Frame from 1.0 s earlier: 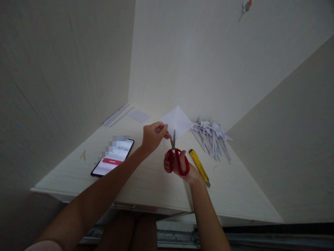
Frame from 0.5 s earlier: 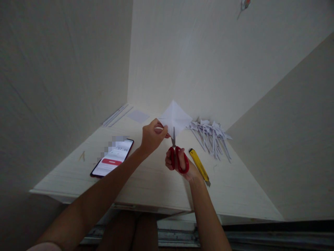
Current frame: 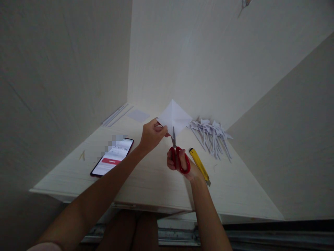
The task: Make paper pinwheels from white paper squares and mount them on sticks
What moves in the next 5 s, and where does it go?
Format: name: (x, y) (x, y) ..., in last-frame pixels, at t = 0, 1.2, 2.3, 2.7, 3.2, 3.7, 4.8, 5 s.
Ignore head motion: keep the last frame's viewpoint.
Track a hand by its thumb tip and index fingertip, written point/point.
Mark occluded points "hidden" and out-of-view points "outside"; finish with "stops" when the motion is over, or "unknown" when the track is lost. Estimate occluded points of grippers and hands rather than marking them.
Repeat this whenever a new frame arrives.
red-handled scissors: (176, 153) (178, 151) (179, 152) (178, 151) (178, 151) (178, 151) (194, 131) (194, 135)
creased white paper square: (174, 117) (173, 118) (172, 118) (172, 118) (171, 118) (170, 118) (176, 121) (179, 124)
left hand: (168, 127)/(166, 126) (166, 128)/(166, 125) (172, 129)/(166, 141) (171, 129)/(166, 140) (170, 129)/(165, 139) (170, 129)/(165, 139) (169, 130)/(165, 132) (168, 127)/(167, 128)
right hand: (182, 148)/(169, 155) (182, 148)/(174, 159) (186, 150)/(173, 160) (186, 149)/(172, 159) (184, 147)/(173, 166) (183, 146)/(174, 166) (183, 131)/(185, 134) (183, 133)/(186, 137)

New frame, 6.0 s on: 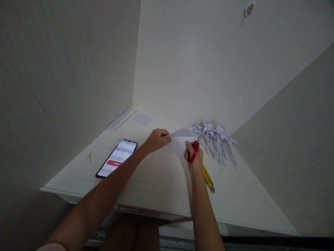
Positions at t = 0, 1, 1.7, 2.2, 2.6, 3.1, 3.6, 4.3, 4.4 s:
red-handled scissors: (197, 144) (180, 158) (184, 159) (180, 161) (180, 158) stops
creased white paper square: (181, 139) (174, 128) (174, 127) (177, 128) stops
left hand: (169, 139)/(168, 141) (169, 129)/(166, 134) (167, 127)/(163, 134) (170, 128)/(167, 135) stops
right hand: (187, 141)/(189, 147) (177, 161)/(180, 162) (176, 164)/(182, 159) (194, 160)/(170, 161) (195, 157)/(169, 156) (196, 157)/(169, 160) (194, 154)/(171, 159) (191, 150)/(174, 158) (190, 150)/(174, 158)

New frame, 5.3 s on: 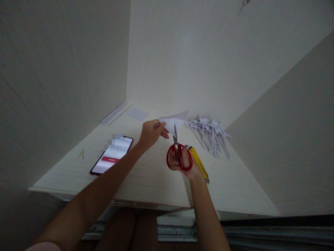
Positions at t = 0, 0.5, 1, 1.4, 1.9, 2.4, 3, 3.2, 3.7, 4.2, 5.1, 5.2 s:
red-handled scissors: (177, 149) (178, 149) (178, 148) (177, 148) (208, 144) (194, 138) (187, 139) (185, 146) (177, 158) (176, 157) (175, 153) (175, 153)
creased white paper square: (173, 121) (173, 121) (172, 122) (172, 121) (169, 129) (175, 132) (176, 124) (173, 124) (169, 118) (170, 118) (172, 119) (172, 119)
left hand: (168, 122)/(165, 130) (168, 123)/(166, 130) (168, 123)/(167, 129) (167, 122)/(165, 129) (162, 125)/(162, 127) (170, 124)/(169, 123) (171, 130)/(168, 137) (168, 126)/(162, 134) (163, 123)/(163, 131) (164, 123)/(163, 131) (166, 125)/(164, 133) (167, 125)/(165, 134)
right hand: (184, 143)/(174, 156) (184, 143)/(172, 157) (183, 143)/(173, 157) (183, 142)/(171, 157) (192, 143)/(196, 146) (181, 138)/(188, 142) (180, 137)/(182, 141) (177, 148)/(180, 153) (178, 165)/(177, 160) unknown

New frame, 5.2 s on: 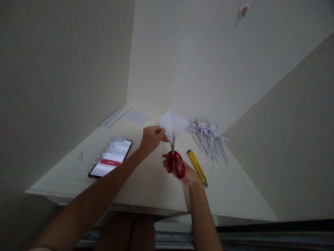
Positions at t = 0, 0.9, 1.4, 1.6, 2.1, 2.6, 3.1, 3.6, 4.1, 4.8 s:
right hand: (181, 158)/(166, 158) (180, 157)/(164, 157) (180, 158)/(164, 157) (180, 158)/(164, 157) (180, 157)/(166, 158) (180, 153)/(169, 159) (178, 151)/(170, 159) (178, 151)/(173, 161) (179, 150)/(170, 161) (177, 149)/(169, 162)

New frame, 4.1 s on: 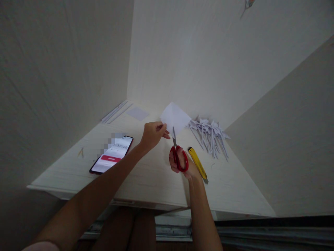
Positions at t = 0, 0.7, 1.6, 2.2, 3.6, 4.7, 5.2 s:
red-handled scissors: (176, 150) (177, 150) (181, 164) stops
creased white paper square: (174, 118) (175, 117) (162, 174) (160, 173) (160, 174) (163, 171) (162, 172)
left hand: (168, 124)/(167, 133) (169, 125)/(167, 133) (153, 176)/(154, 172) (158, 191)/(161, 182) (155, 184)/(158, 177) (153, 185)/(159, 174) (157, 185)/(161, 174)
right hand: (180, 146)/(171, 158) (178, 146)/(170, 159) (182, 170)/(183, 168) (172, 164)/(172, 162) (165, 173)/(161, 170) (171, 165)/(170, 160) (169, 167)/(166, 166)

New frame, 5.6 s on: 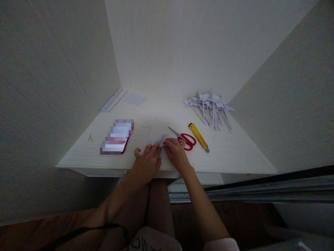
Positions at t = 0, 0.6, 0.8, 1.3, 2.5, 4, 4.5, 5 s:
right hand: (165, 146)/(162, 143) (166, 146)/(160, 145) (165, 147)/(160, 146) (165, 148)/(161, 147) (166, 143)/(163, 142) (167, 152)/(161, 147) (177, 156)/(176, 153) (175, 156)/(178, 146)

